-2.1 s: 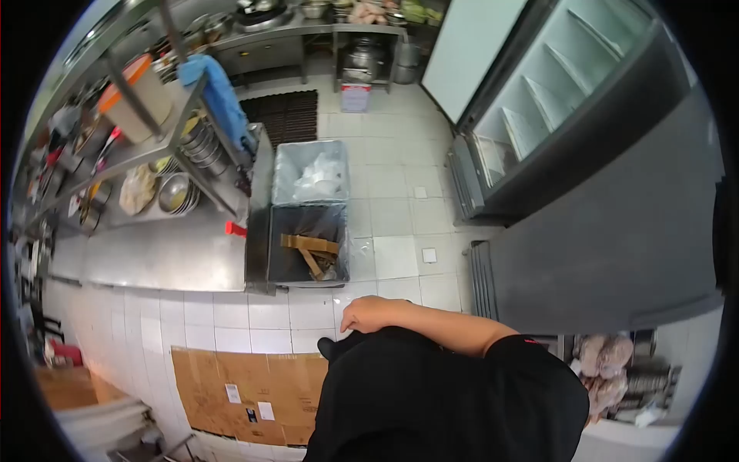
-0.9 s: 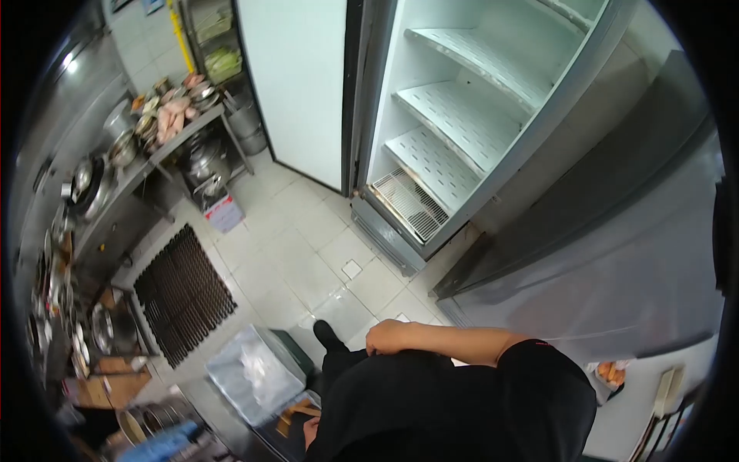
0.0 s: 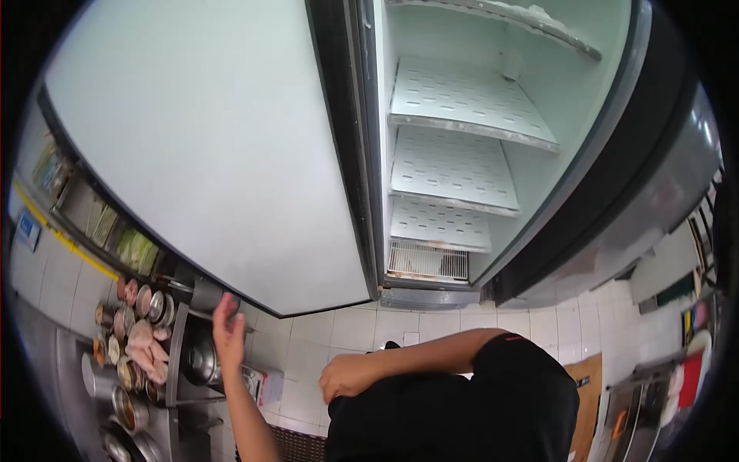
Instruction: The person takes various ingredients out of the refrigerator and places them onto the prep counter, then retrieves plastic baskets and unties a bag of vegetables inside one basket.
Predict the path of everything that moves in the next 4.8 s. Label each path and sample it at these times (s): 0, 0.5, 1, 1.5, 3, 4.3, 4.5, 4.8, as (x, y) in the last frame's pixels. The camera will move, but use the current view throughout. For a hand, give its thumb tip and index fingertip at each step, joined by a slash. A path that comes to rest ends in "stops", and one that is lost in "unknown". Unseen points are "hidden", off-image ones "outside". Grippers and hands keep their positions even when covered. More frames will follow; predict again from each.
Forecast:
steel freezer door with white lining: (214, 150) (209, 161) (236, 225) (495, 256) (429, 273) stops
glass refrigerator door: hidden hidden (149, 181) (149, 181) (236, 157) (221, 276) (220, 276) (172, 197)
left hand: (239, 317)/(226, 297) (158, 227)/(173, 216) (186, 329)/(198, 315) (233, 384)/(242, 383) (238, 314)/(242, 305) (243, 310)/(236, 299) (236, 308)/(230, 300) (204, 306)/(201, 307)
right hand: (336, 399)/(332, 403) (235, 387)/(230, 387) (243, 374)/(261, 348) (343, 414)/(368, 408) (306, 93)/(323, 82) (214, 305)/(217, 301) (216, 307)/(221, 303) (206, 306)/(210, 299)

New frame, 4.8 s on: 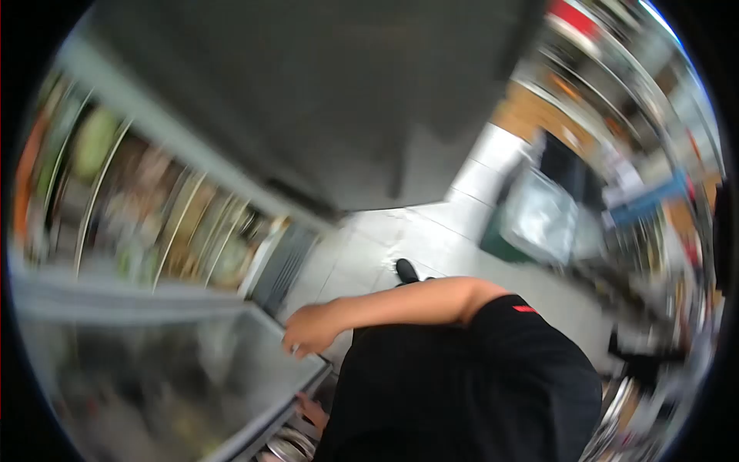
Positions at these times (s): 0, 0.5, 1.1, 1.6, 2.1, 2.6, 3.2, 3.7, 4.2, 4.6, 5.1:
glass refrigerator door: (162, 375) (144, 396) (149, 396) (174, 371) stops
bag of broccoli: (231, 261) (231, 261) (231, 261) (231, 261) (228, 255) (233, 269) (242, 282) (305, 299) (466, 273) (595, 310) (633, 368)
left hand: (296, 390)/(296, 397) (271, 422)/(281, 422) (258, 413)/(262, 412) (261, 351)/(261, 359) (223, 263)/(221, 270) (229, 279)/(220, 283) (248, 292)/(237, 296) (290, 331)/(278, 313) (442, 283)/(435, 252) (604, 327)/(608, 308) (652, 333)/(649, 335)
right hand: (302, 358)/(295, 352) (320, 314)/(314, 307) (401, 226)/(401, 220) (349, 255)/(348, 251) (283, 273)/(285, 273) (257, 229)/(261, 230) (254, 271)/(263, 270) (338, 275)/(341, 277) (513, 270)/(494, 259) (598, 326)/(592, 315) (632, 374)/(633, 362)

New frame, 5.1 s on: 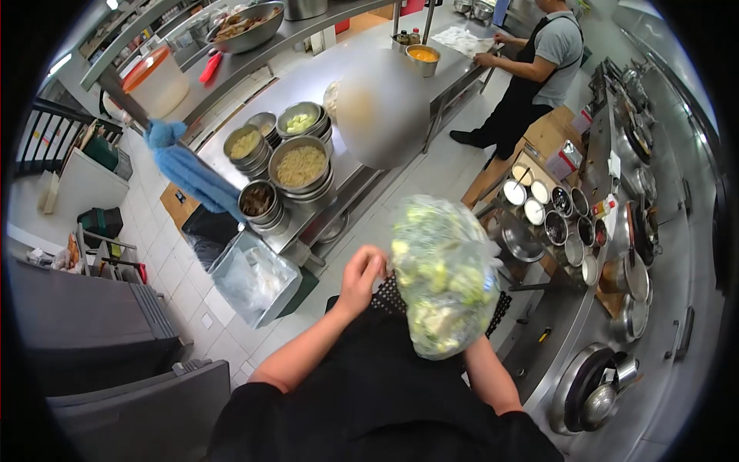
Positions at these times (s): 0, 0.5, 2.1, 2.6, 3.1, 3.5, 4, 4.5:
bag of broccoli: (445, 275) (471, 162) (353, 77) stops
bag of pale food pieces: (350, 104) (351, 94) (370, 53) stops
left hand: (381, 257)/(386, 257) (376, 100)/(359, 81) (452, 343)/(455, 339) (381, 420)/(377, 420) (406, 424)/(408, 420) outside outside outside
right hand: (458, 272)/(437, 265) (485, 182)/(468, 174) (383, 206)/(380, 208) (312, 318)/(309, 326) (248, 379)/(249, 385) (233, 424)/(232, 428) (257, 441)/(254, 437) (272, 433)/(271, 428)

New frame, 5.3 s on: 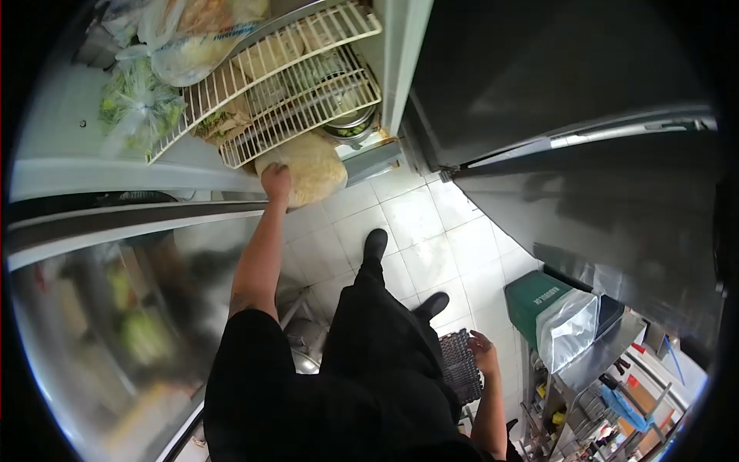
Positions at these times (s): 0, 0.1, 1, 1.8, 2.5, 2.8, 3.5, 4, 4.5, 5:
bag of bean sprouts: (303, 169) (313, 191) (517, 444) outside (572, 440) (573, 437) (586, 425) stops
left hand: (284, 168)/(284, 171) (299, 188)/(298, 191) (523, 439)/(522, 438) outside (563, 456)/(565, 451) (539, 451)/(539, 447) (460, 445)/(457, 442) (503, 443)/(502, 438) (578, 433)/(592, 427) (578, 436)/(597, 428)
right hand: (471, 341)/(471, 334) (472, 350)/(472, 343) (499, 451)/(496, 443) outside (557, 449)/(554, 446) (561, 443)/(561, 443) (538, 444)/(537, 439) (586, 432)/(585, 430) (584, 438)/(585, 436) (589, 446)/(590, 444)

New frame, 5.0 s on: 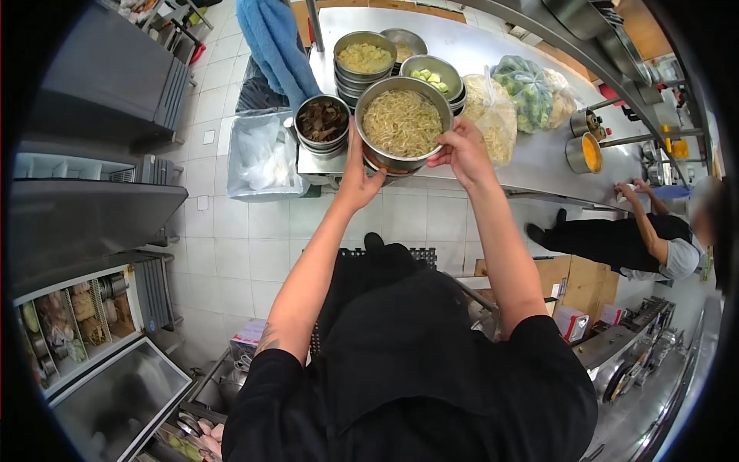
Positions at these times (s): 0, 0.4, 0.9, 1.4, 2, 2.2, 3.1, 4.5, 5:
steel pot of bean sprouts: (402, 122) (427, 127) (361, 174) (164, 315) (117, 325) (112, 318) (116, 316) hidden hidden
left hand: (380, 170)/(356, 122) (367, 199)/(353, 169) (315, 270)/(315, 256) (180, 341)/(171, 320) (135, 333)/(138, 336) (133, 327)/(135, 329) (127, 322)/(127, 322) (63, 347)/(63, 347) (51, 331)/(51, 337)
right hand: (441, 135)/(446, 129) (467, 150)/(472, 145) (416, 192)/(420, 170) (191, 294)/(187, 282) (122, 306)/(117, 301) (115, 301)/(110, 297) (117, 305)/(119, 302) (60, 334)/(55, 332) (51, 326)/(51, 324)

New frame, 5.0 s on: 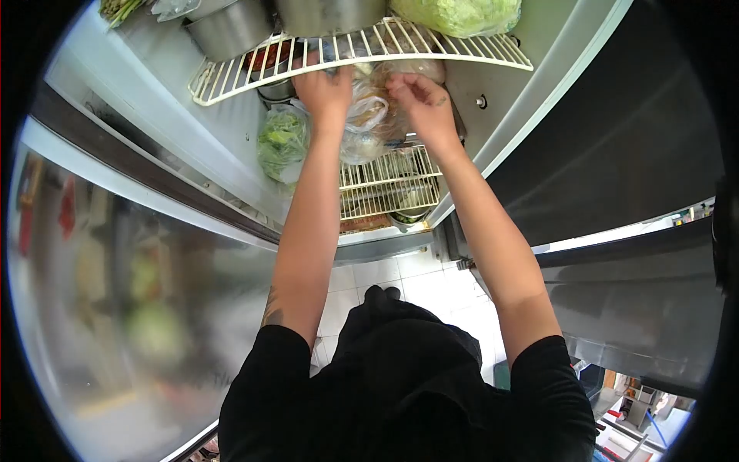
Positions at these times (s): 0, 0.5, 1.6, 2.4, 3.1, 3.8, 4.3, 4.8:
bag of cut eggplant: (337, 64) (412, 105) (520, 307) (542, 440) (612, 436) hidden hidden hidden
clear bag of orange and white food: (372, 118) (350, 101) (350, 101) (350, 101) (350, 101) (350, 101) (350, 101) (353, 111)
left hand: (354, 61)/(330, 52) (395, 166)/(380, 140) (517, 323)/(534, 312) (533, 448)/(538, 441) (521, 382)/(520, 374) (441, 370)/(440, 362) (404, 171)/(370, 146) (355, 119)/(336, 104)
right hand: (392, 85)/(390, 79) (439, 109)/(422, 100) (578, 392)/(578, 357) (545, 451)/(548, 441) (610, 440)/(612, 430) (502, 374)/(499, 361) (470, 314)/(459, 302) (411, 133)/(406, 119)

